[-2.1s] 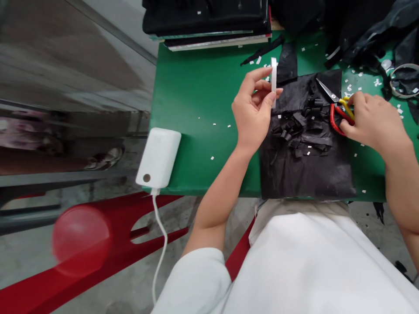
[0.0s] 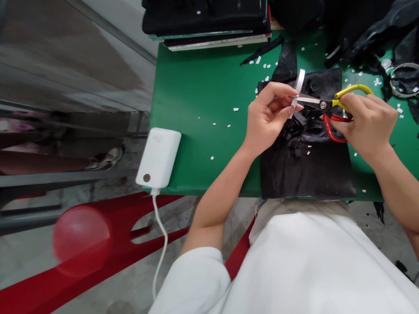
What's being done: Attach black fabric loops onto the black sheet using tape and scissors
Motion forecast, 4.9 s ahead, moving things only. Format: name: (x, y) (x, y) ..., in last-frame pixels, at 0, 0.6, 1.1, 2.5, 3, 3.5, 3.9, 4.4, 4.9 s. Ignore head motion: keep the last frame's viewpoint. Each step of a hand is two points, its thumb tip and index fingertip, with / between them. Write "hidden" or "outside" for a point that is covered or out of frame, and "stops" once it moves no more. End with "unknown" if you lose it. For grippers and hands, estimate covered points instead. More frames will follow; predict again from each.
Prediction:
white tape roll: (298, 91) (295, 81) (263, 85) (264, 101) stops
scissors with red and yellow handles: (325, 105) (325, 103) (346, 92) (340, 100) stops
small black fabric strip: hidden hidden hidden (309, 137) (314, 123) (314, 121) (312, 123) (310, 122) (313, 127)
left hand: (297, 103)/(298, 95) (296, 103)/(295, 100) (276, 96)/(274, 91) (293, 102)/(293, 104) (313, 121)/(307, 118) (315, 122)/(304, 119) (312, 119)/(302, 116) (313, 119)/(301, 117) (321, 126)/(308, 131)
right hand: (331, 112)/(337, 107) (327, 113)/(339, 104) (344, 108)/(355, 105) (312, 139)/(308, 138) (314, 123)/(320, 125) (312, 119)/(310, 114) (314, 121)/(305, 117) (314, 124)/(301, 123) (312, 131)/(309, 129)

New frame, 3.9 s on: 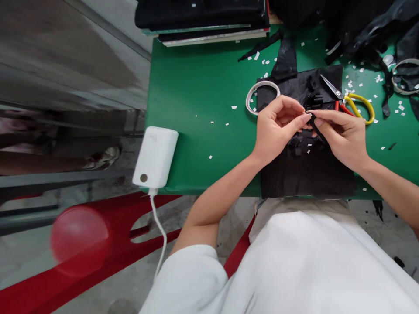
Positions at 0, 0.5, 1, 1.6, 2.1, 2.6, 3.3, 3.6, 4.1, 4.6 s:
small black fabric strip: (312, 121) (310, 120) (313, 125) (315, 127) (315, 125) (315, 125) (316, 128) stops
left hand: (313, 117)/(303, 114) (314, 117)/(301, 114) (322, 124)/(309, 129) (323, 131)/(312, 135) (324, 130)/(313, 134) (323, 126)/(310, 129) (322, 134)/(312, 137) (325, 131)/(313, 135) (321, 129)/(313, 134) (318, 132)/(313, 136)
right hand: (314, 119)/(306, 115) (314, 122)/(302, 121) (313, 129)/(310, 128) (314, 124)/(321, 133) (317, 120)/(321, 130) (316, 124)/(324, 131) (318, 130)/(322, 139) (318, 128)/(322, 137) (315, 130)/(315, 133) (318, 128)/(316, 136)

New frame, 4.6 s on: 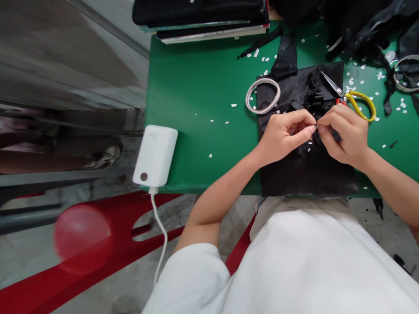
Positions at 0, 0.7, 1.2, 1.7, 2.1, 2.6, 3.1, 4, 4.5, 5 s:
small black fabric strip: (316, 127) (309, 123) (308, 122) (308, 121) (315, 120) (317, 119) (318, 118) (299, 116) (288, 103) (290, 107)
left hand: (318, 129)/(313, 134) (312, 113)/(304, 121) (311, 105)/(300, 115) (314, 112)/(303, 117) (315, 115)/(315, 116) (316, 119)/(320, 117) (317, 120)/(321, 116) (299, 104)/(299, 113) (292, 92)/(289, 103) (286, 108)/(291, 102)
right hand: (319, 126)/(316, 134) (336, 116)/(347, 125) (325, 126)/(314, 124) (309, 139)/(306, 140) (317, 123)/(316, 131) (318, 116)/(315, 126) (319, 114)/(314, 124) (327, 121)/(317, 120) (335, 118)/(326, 122) (319, 124)/(320, 122)

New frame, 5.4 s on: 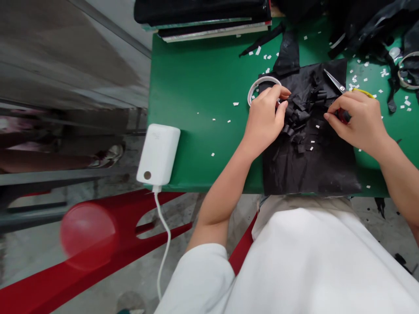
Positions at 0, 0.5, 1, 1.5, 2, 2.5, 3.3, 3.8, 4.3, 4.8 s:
white tape roll: (264, 91) (268, 90) (268, 85) (270, 61) (286, 71) (299, 80) (295, 76) (274, 89) (267, 93) (269, 94)
scissors with red and yellow handles: (345, 91) (345, 91) (346, 93) (348, 91) (345, 88) (331, 97) (329, 96) (349, 84) (344, 94) (344, 94)
left hand: (287, 104)/(292, 98) (283, 103)/(272, 103) (276, 97)/(271, 100) (279, 78)/(278, 59) (289, 90)/(287, 70) (302, 99)/(300, 81) (300, 99)/(297, 90) (280, 100)/(281, 83) (285, 104)/(280, 89) (294, 94)/(288, 95)
right hand: (327, 115)/(327, 119) (317, 140)/(328, 136) (341, 109)/(343, 106) (350, 110)/(357, 102) (335, 111)/(353, 96) (332, 115)/(340, 99) (333, 112)/(338, 98) (348, 98)/(357, 92) (342, 104)/(350, 100) (321, 144)/(326, 138)

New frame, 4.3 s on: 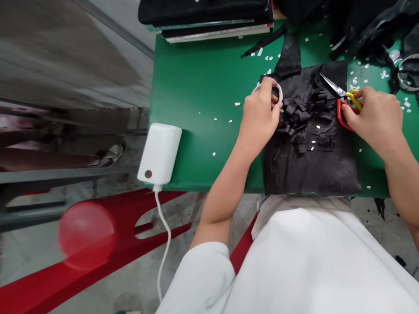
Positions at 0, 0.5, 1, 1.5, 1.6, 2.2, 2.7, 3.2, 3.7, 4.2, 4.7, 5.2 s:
scissors with red and yellow handles: (344, 95) (342, 75) stops
small black fabric strip: hidden hidden (322, 137) (326, 80) (320, 80) (311, 94) (312, 95) (318, 95) (317, 93) (315, 93) (318, 88) (323, 91)
left hand: (286, 104)/(282, 90) (295, 94)/(289, 95) (304, 105)/(308, 103) (323, 74)/(324, 68) (320, 75)/(320, 70) (314, 84)/(307, 76) (312, 88)/(303, 77) (311, 90)/(313, 76) (313, 96)/(317, 82) (312, 94)/(318, 85) (315, 90)/(319, 84) (319, 94)/(322, 92)
right hand: (342, 105)/(350, 101) (322, 143)/(327, 138) (327, 138)/(328, 142) (334, 75)/(341, 77) (331, 74)/(338, 76) (319, 111)/(314, 115) (320, 108)/(318, 111) (317, 99)/(323, 95) (317, 101)/(315, 96) (309, 108)/(319, 96) (313, 102)/(323, 101) (317, 99)/(323, 95)

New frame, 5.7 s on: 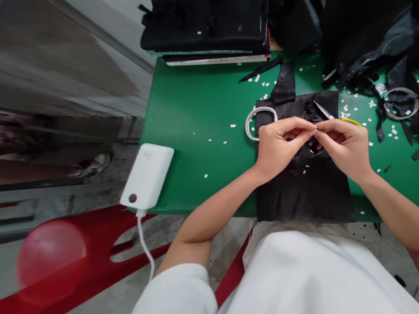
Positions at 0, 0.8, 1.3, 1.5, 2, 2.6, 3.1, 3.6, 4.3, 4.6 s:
left hand: (315, 133)/(318, 131) (317, 130)/(312, 125) (324, 131)/(310, 131) (324, 128)/(312, 134) (321, 135)/(311, 143) (321, 136)/(313, 145) (318, 136)/(309, 147) (319, 137)/(310, 148) (319, 140)/(309, 151) (319, 142)/(309, 152)
right hand: (312, 134)/(311, 133) (314, 134)/(308, 134) (315, 136)/(310, 139) (316, 138)/(308, 134) (321, 131)/(323, 142) (324, 128)/(326, 139) (319, 134)/(319, 136) (320, 138)/(317, 138) (320, 139)/(320, 146) (321, 140)/(320, 148)

